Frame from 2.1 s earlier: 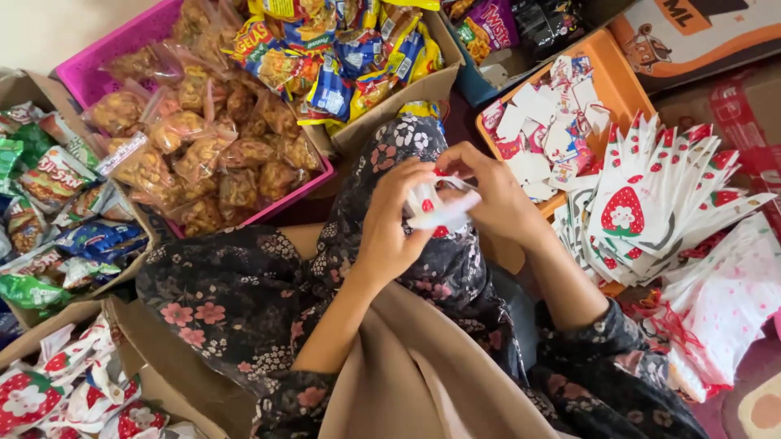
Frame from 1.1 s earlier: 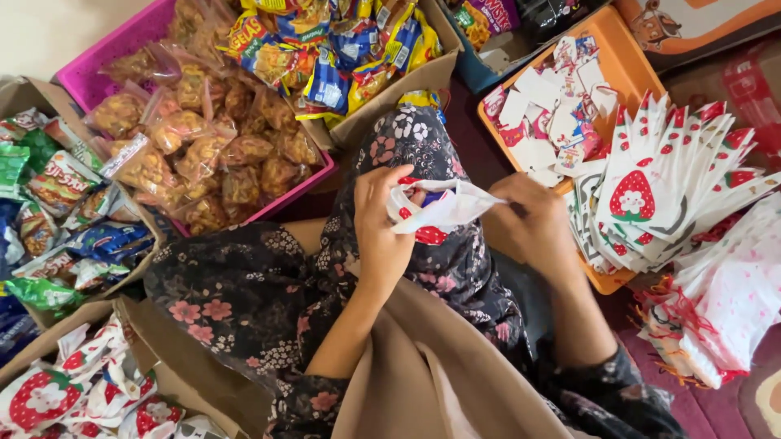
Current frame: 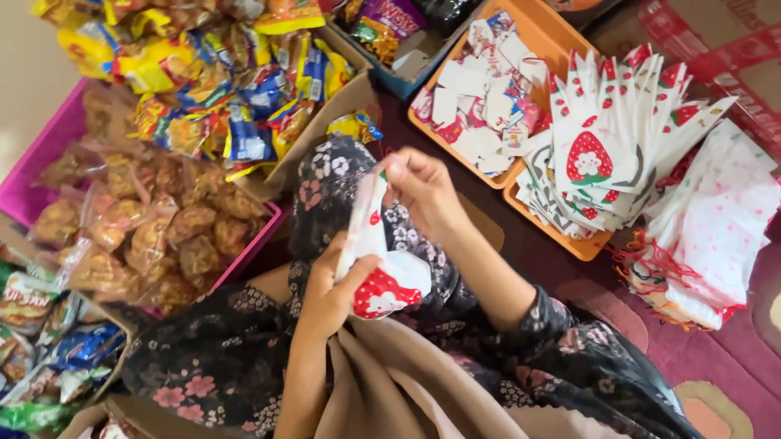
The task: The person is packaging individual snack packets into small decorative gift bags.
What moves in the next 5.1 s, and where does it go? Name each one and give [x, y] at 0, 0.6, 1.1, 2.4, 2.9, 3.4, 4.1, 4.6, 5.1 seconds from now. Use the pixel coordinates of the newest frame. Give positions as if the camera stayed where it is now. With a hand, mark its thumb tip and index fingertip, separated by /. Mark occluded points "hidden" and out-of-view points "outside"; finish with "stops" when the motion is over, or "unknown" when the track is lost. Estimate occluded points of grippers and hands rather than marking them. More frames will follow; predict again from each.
white strawberry-print gift bag: [383, 266] [395, 236] [394, 238] [346, 290] [350, 301] [299, 320] [288, 320] [288, 318] [293, 299]
white gift tag with red-white string: hidden hidden [427, 177] [365, 257] [379, 269] [321, 289] [266, 269] stops
left hand: [379, 263]/[378, 256] [399, 220]/[393, 245] [396, 213]/[393, 234] [341, 267]/[341, 292] [346, 285]/[346, 309] [294, 307]/[300, 335] [282, 316]/[294, 308] [287, 307]/[290, 299] [261, 306]/[262, 277]
right hand: [386, 164]/[387, 171] [424, 115]/[418, 113] [418, 157]/[421, 146] [434, 147]/[432, 144] [376, 228]/[364, 217] [338, 232]/[339, 221] [288, 310]/[248, 275] [309, 310]/[287, 295] [297, 259]/[303, 251]

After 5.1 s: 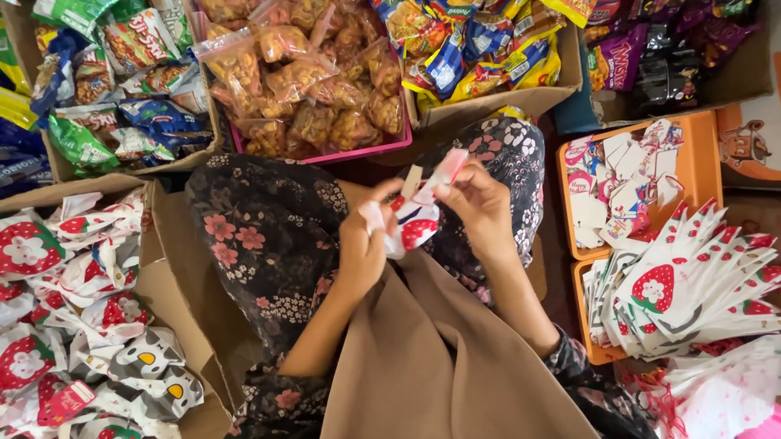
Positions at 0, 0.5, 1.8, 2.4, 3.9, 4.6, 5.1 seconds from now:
white strawberry-print gift bag: [411, 223] [409, 211] [417, 205] [308, 236] hidden hidden hidden
white strawberry-print gift bag: [653, 288] [653, 288] [653, 288] [653, 288] [653, 288] [674, 241] [680, 130]
left hand: [385, 210]/[400, 185] [408, 229]/[405, 188] [436, 257]/[394, 176] [307, 252]/[267, 237] [289, 191]/[260, 165] [275, 182]/[246, 171] [381, 156]/[377, 115]
right hand: [435, 190]/[444, 187] [416, 195]/[427, 190] [506, 132]/[507, 123] [523, 127]/[520, 115] [660, 173]/[674, 155] [690, 243]/[725, 245] [653, 185]/[654, 176]

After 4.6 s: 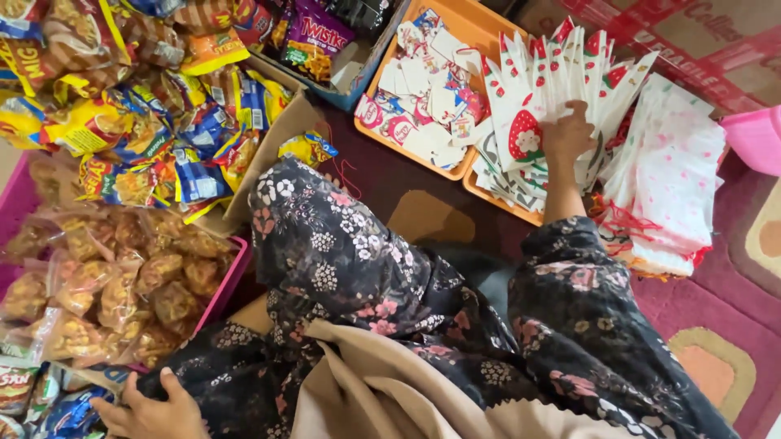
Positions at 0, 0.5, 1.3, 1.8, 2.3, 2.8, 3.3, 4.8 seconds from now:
white strawberry-print gift bag: [527, 134] [300, 154] [223, 306] [222, 298] [190, 319] [157, 397] [175, 381] [209, 353]
left hand: [166, 372]/[137, 384] [163, 325]/[123, 308] [324, 284]/[309, 262] [287, 302]/[291, 295] [238, 325]/[242, 314] [221, 356]/[221, 341] [233, 369]/[246, 347] [253, 352]/[249, 345]
right hand: [544, 123]/[567, 104] [384, 166]/[374, 163] [342, 264]/[354, 287] [317, 302]/[312, 268] [305, 291]/[297, 283] [275, 301]/[266, 300] [265, 307]/[260, 313] [278, 336]/[255, 319]

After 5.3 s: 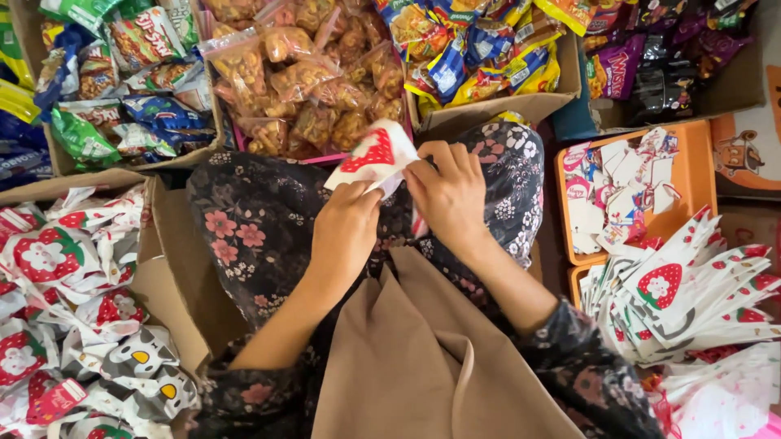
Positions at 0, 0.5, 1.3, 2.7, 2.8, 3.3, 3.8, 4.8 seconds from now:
white strawberry-print gift bag: [376, 160] [374, 195] [422, 182] [294, 165] [299, 161] [316, 155] [238, 206] [188, 212]
clear pouch of golden snacks: hidden hidden hidden [327, 68] [359, 57] hidden hidden [189, 213]
blue snack packet: [160, 112] [160, 112] [160, 112] [160, 112] [160, 112] [160, 112] [160, 112] [184, 128]
left hand: [376, 198]/[382, 194] [320, 192]/[320, 181] [397, 201]/[404, 189] [283, 190]/[284, 158] [289, 185]/[288, 151] [322, 206]/[309, 148] [238, 248]/[219, 196] [194, 245]/[160, 197]
right hand: [405, 166]/[413, 170] [427, 175]/[420, 167] [456, 158]/[456, 154] [346, 85]/[330, 53] [354, 87]/[367, 39] [317, 168]/[309, 161] [243, 244]/[233, 237] [188, 134]/[181, 99]

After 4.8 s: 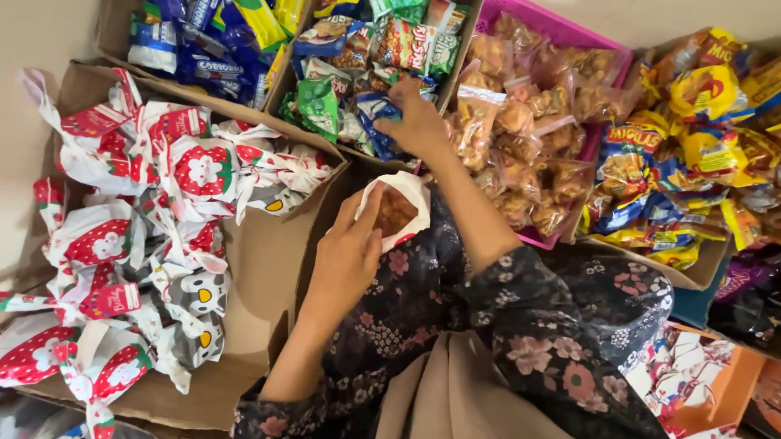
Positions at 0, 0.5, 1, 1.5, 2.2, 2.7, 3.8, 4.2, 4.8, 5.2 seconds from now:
white strawberry-print gift bag: [393, 211] [395, 212] [394, 222] [399, 226] [362, 164] outside [480, 233] [578, 338] [657, 375] [657, 396]
blue snack packet: [382, 119] [405, 225] [419, 224] [402, 201] [377, 170] outside [482, 243] [585, 355] hidden hidden
green and yellow snack packet: hidden hidden hidden hidden hidden hidden [505, 271] [611, 360] [684, 383] [679, 391]
left hand: [375, 239]/[383, 187] [381, 247]/[387, 189] [403, 261]/[391, 191] [386, 255]/[415, 216] [284, 155]/[284, 131] [247, 49]/[234, 26] [472, 240]/[474, 187] [601, 367]/[615, 334] [637, 354]/[664, 337] [699, 415]/[731, 377]
right hand: [382, 125]/[395, 95] [418, 226]/[417, 205] [417, 221]/[430, 206] [401, 240]/[396, 231] [374, 190]/[388, 164] outside [533, 259]/[514, 259] [641, 373]/[630, 360] [707, 399]/[692, 379] [641, 368]/[638, 374]

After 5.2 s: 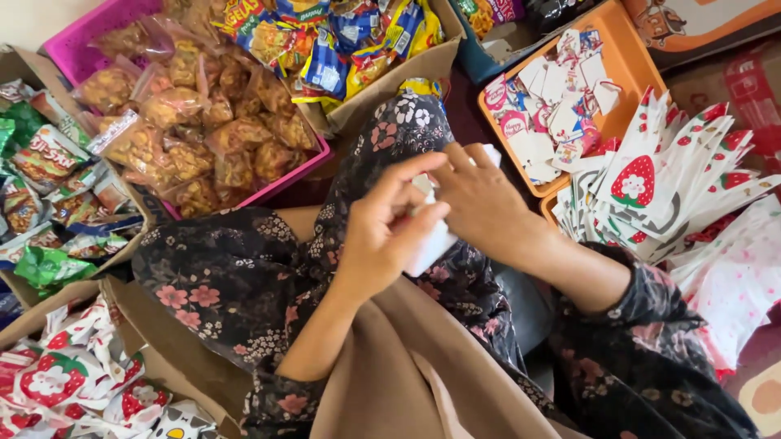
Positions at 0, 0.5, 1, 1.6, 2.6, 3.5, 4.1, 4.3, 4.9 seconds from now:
white strawberry-print gift bag: [439, 213] [444, 188] [462, 177] [468, 203] [478, 218] [401, 201] [389, 264] [374, 265] [345, 240]
green and yellow snack packet: [445, 195] [470, 194] hidden hidden hidden hidden hidden hidden hidden
red and white gift tag with string: hidden hidden hidden hidden hidden [428, 172] [386, 210] [406, 201] hidden
left hand: [443, 211]/[437, 157] [435, 192]/[422, 147] [452, 200]/[444, 142] [507, 234]/[490, 177] [489, 205]/[486, 216] [407, 181]/[401, 195] [372, 244]/[397, 239] [365, 245]/[390, 232] [365, 237]/[345, 188]
right hand: [436, 193]/[442, 198] [504, 141]/[501, 118] [491, 160]/[492, 151] [452, 159]/[452, 147] [520, 100]/[541, 73] [469, 162]/[469, 148] [394, 175]/[363, 152] [406, 153]/[387, 139] [347, 224]/[344, 222]

